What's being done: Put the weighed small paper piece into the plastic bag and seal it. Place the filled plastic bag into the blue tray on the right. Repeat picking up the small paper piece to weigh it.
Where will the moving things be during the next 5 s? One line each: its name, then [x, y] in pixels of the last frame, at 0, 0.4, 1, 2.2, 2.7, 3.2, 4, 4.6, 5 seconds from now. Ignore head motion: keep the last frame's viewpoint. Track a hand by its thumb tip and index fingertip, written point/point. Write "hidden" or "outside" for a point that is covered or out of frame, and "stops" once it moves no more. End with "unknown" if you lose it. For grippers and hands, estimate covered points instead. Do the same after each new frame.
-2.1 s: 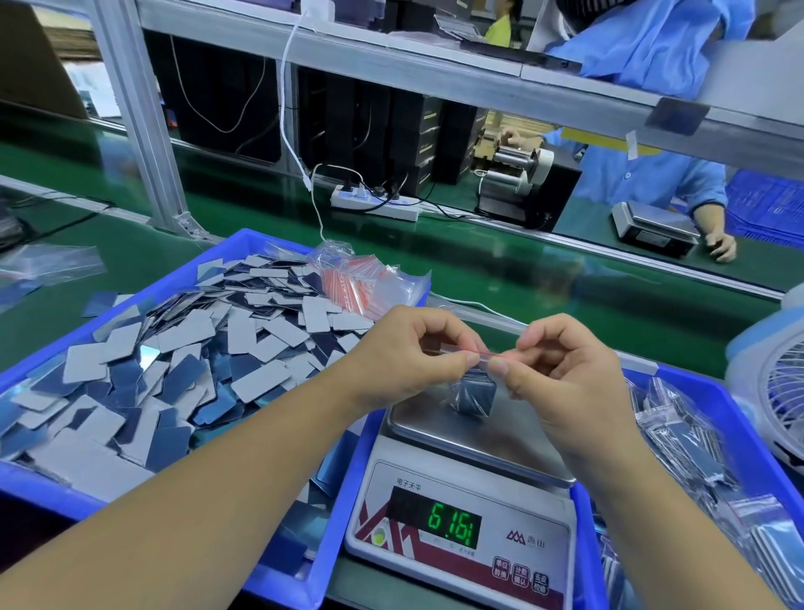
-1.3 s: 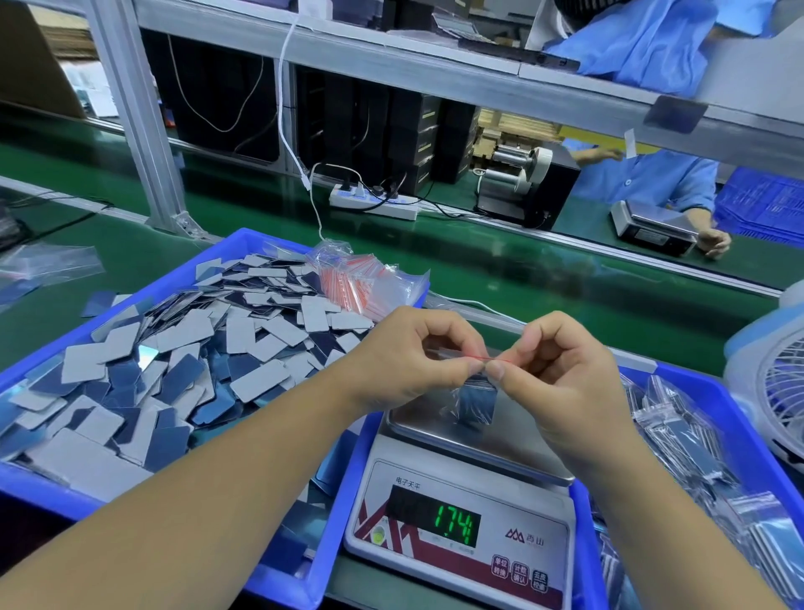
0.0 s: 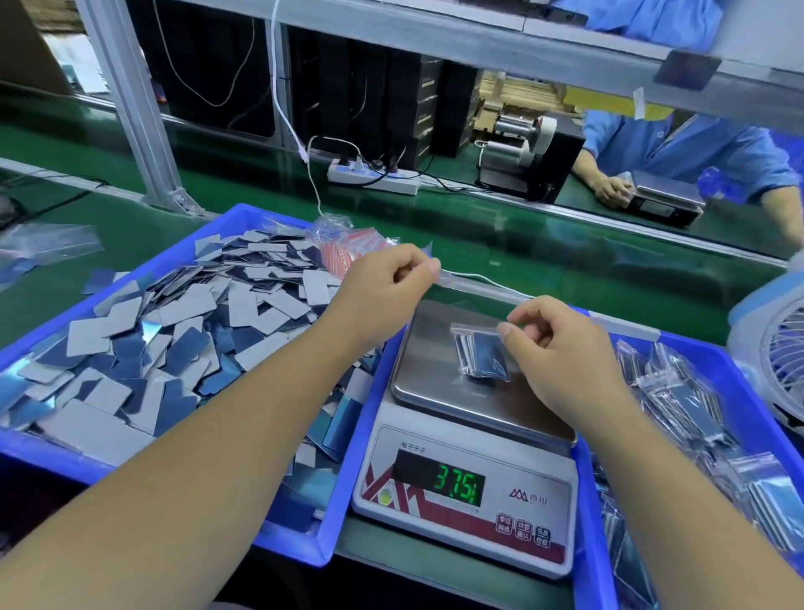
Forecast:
stack of small blue and white cards: hidden hidden hidden hidden hidden hidden hidden [319, 323] [469, 325]
left hand: [431, 265]/[431, 287] [424, 262]/[425, 291] [428, 270]/[424, 298] [402, 289]/[381, 314] [220, 220]/[244, 268] [191, 203]/[230, 252] [152, 198]/[193, 238] [215, 219]/[238, 259] [360, 326]/[376, 306]
right hand: [501, 326]/[509, 332] [491, 327]/[502, 338] [439, 371]/[479, 343] [495, 336]/[517, 352] [279, 350]/[301, 341] [182, 358]/[244, 348] [177, 357]/[198, 358] [308, 317]/[323, 305] [465, 323]/[478, 323]

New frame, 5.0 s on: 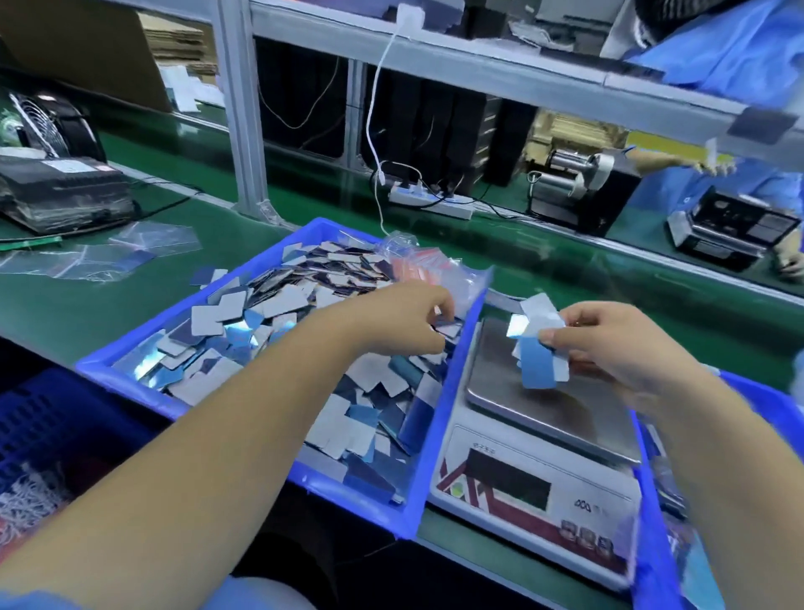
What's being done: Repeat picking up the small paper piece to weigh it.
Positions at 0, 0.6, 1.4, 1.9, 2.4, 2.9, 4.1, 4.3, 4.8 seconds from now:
stack of small blue and white cards: [538, 343] [604, 385] stops
handful of blue cards: hidden hidden hidden hidden hidden [387, 409] [449, 310] [515, 327] [560, 368]
left hand: [437, 334]/[451, 318] [413, 444]/[431, 399] [402, 437]/[420, 404] [401, 455]/[400, 429] [413, 444]/[390, 418] [395, 407]/[390, 375] [453, 309]/[453, 295] [513, 328]/[529, 294] [558, 361]/[564, 342]
right hand: [535, 340]/[548, 342] [585, 347]/[587, 364] [656, 353]/[643, 359] [634, 368]/[628, 378] [627, 366]/[625, 380] [623, 366]/[624, 382] [621, 366]/[617, 384] [627, 364]/[624, 381] [620, 365]/[619, 381]

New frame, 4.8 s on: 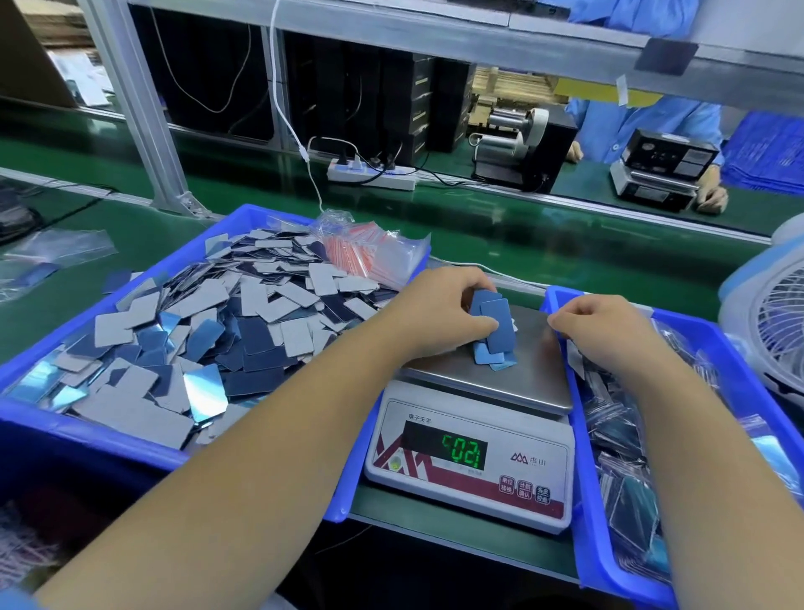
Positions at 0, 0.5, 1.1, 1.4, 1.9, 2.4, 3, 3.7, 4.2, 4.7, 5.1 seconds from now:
stack of small blue and white cards: [502, 352] [502, 352] [502, 352] [502, 352] [502, 352] [502, 352] [502, 352] [502, 352] [502, 352] [502, 352] [472, 340]
handful of blue cards: [492, 327] [477, 334] [477, 334] [477, 334] [477, 334] hidden hidden hidden hidden hidden hidden
few white cards: hidden hidden hidden hidden [359, 360] [480, 327] [470, 338] stops
left hand: [488, 320]/[493, 301] [445, 274]/[453, 268] [373, 328]/[369, 318] [340, 379]/[352, 345] [356, 353]/[365, 339] [481, 309]/[477, 310] [431, 291]/[430, 290] [431, 330]/[415, 315] [421, 284]/[409, 291] [430, 300]/[427, 297] [441, 320]/[416, 297]
right hand: [553, 316]/[553, 332] [551, 313]/[554, 329] [512, 314]/[521, 322] [514, 309]/[523, 320] [524, 304]/[527, 317] [531, 302]/[531, 313] [516, 311]/[525, 321] [457, 341]/[497, 336] [475, 325]/[518, 331] [487, 322]/[505, 317] [467, 320]/[514, 328]

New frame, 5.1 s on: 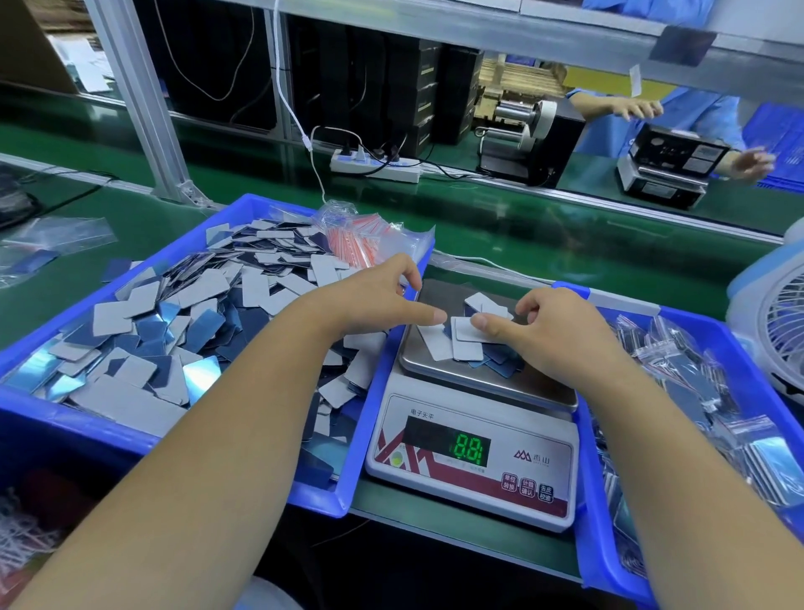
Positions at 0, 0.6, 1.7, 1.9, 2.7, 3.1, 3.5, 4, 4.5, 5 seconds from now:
stack of small blue and white cards: [481, 335] [489, 322] [512, 315] [511, 315] [497, 292] [494, 295] [488, 297] [489, 297] [489, 297] [495, 292]
left hand: [445, 315]/[421, 291] [444, 285]/[448, 280] [479, 361]/[473, 319] [479, 355]/[481, 312] [472, 320]/[506, 287] [469, 322]/[505, 269] [473, 286]/[485, 285] [449, 295]/[439, 311] [452, 288]/[459, 298] [446, 261]/[447, 274]
right hand: [472, 315]/[519, 324] [478, 311]/[507, 321] [472, 353]/[520, 347] [473, 351]/[508, 345] [476, 327]/[492, 307] [478, 327]/[487, 303] [482, 325]/[488, 304] [493, 316]/[487, 295] [491, 321]/[480, 302] [501, 321]/[490, 307]

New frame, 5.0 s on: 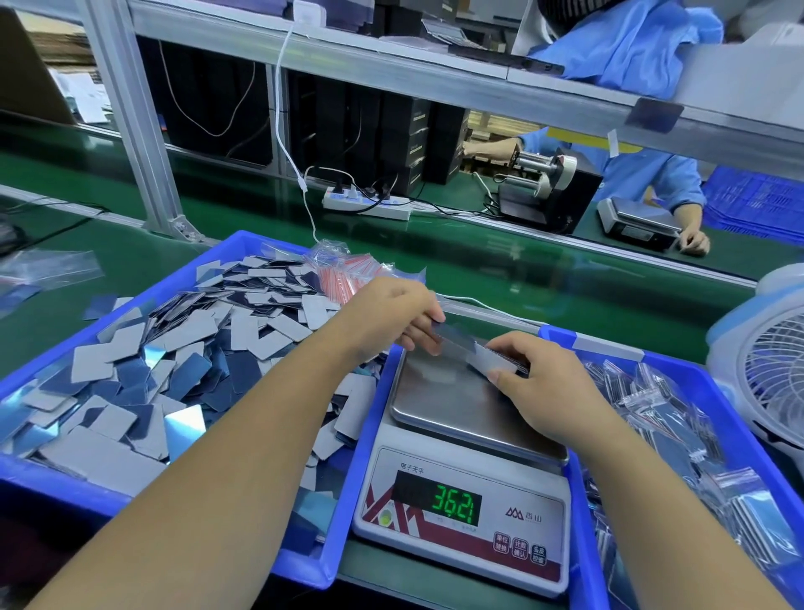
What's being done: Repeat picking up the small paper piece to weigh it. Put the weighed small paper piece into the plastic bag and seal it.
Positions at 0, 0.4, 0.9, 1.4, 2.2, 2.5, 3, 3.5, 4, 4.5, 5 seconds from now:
stack of small blue and white cards: [487, 357] [490, 364] [490, 367] [495, 365] [494, 368] [489, 358] [498, 361] [507, 364] [513, 366] [491, 367] [493, 367]
left hand: [437, 311]/[438, 323] [462, 354]/[465, 347] [480, 373]/[479, 348] [476, 385]/[478, 343] [491, 342]/[477, 365] [469, 318]/[466, 338] [470, 314]/[477, 337] [471, 379]/[491, 329] [490, 394]/[495, 327] [382, 298]/[396, 281] [359, 298]/[365, 272]
right hand: [491, 369]/[480, 356] [493, 373]/[479, 362] [477, 383]/[471, 345] [489, 383]/[482, 342] [489, 384]/[478, 336] [485, 380]/[478, 334] [486, 366]/[481, 356] [499, 378]/[492, 341] [499, 372]/[487, 352] [486, 380]/[484, 373] [484, 378]/[484, 369]

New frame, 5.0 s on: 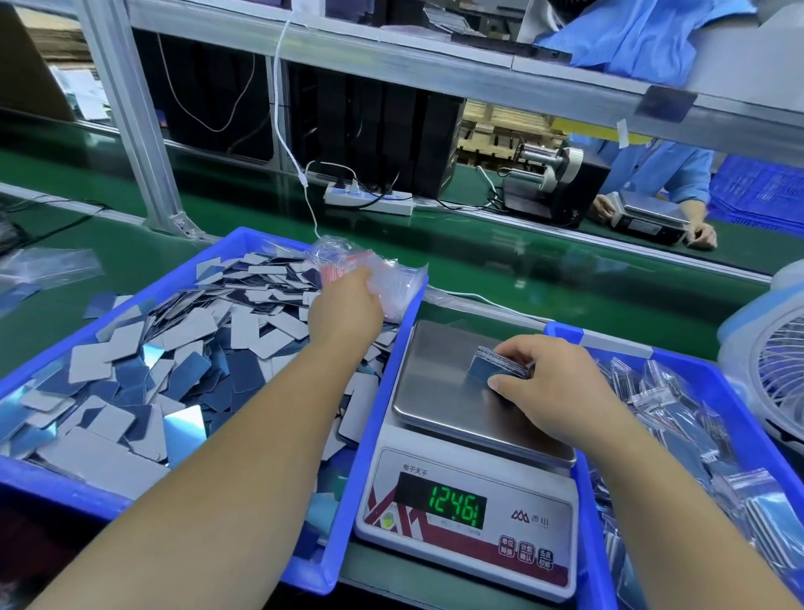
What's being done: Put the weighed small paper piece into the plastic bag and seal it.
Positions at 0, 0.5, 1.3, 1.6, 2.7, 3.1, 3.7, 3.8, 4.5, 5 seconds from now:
stack of small blue and white cards: [498, 366] [494, 346] [524, 313] [511, 322] [500, 338] [500, 331] [499, 340] [497, 346] [474, 319] [478, 319]
small clear zip bag: hidden [362, 244] [490, 284] [466, 295] [444, 287] [454, 284] [464, 286] [465, 288] [471, 310] [479, 310]
left hand: [360, 295]/[367, 268] [364, 285]/[366, 237] [487, 328]/[491, 330] [491, 352]/[498, 350] [477, 289]/[461, 322] [490, 296]/[486, 326] [487, 326]/[488, 314] [488, 336]/[492, 319] [499, 343]/[486, 314] [502, 347]/[501, 319]
right hand: [489, 377]/[489, 367] [488, 358]/[487, 348] [516, 325]/[520, 298] [506, 338]/[508, 310] [491, 351]/[493, 334] [489, 344]/[495, 320] [490, 350]/[490, 330] [485, 358]/[486, 339] [499, 340]/[508, 329] [505, 324]/[509, 319]

